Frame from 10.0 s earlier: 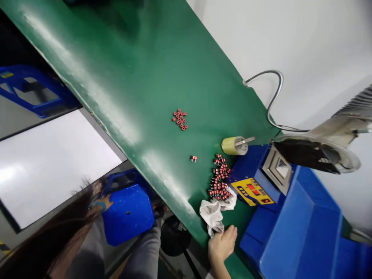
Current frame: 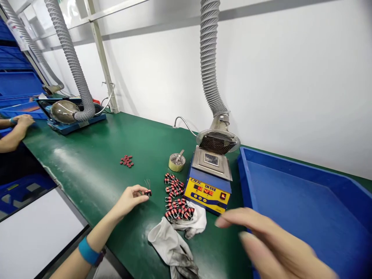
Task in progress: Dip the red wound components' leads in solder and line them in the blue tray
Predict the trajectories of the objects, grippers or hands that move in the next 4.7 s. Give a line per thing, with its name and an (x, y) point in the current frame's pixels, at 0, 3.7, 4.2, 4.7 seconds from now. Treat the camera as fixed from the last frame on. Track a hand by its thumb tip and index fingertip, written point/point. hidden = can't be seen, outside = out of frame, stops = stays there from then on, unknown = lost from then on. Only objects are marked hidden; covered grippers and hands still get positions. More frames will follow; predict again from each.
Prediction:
blue plastic tray: (305, 213) (305, 213) (307, 225) (309, 237)
left hand: (150, 196)/(149, 193) (144, 228)/(146, 224) (159, 215)/(165, 214) (173, 196)/(173, 192)
right hand: (236, 228)/(221, 216) (258, 271)/(252, 244) unknown

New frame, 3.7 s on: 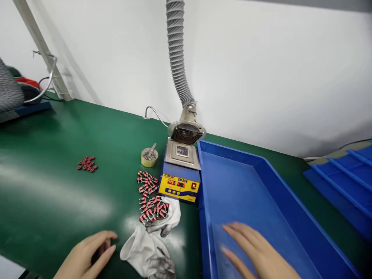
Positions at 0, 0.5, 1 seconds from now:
blue plastic tray: (259, 217) (265, 224) (270, 230)
left hand: (113, 248)/(117, 240) (131, 224)/(139, 219) (144, 206)/(144, 201)

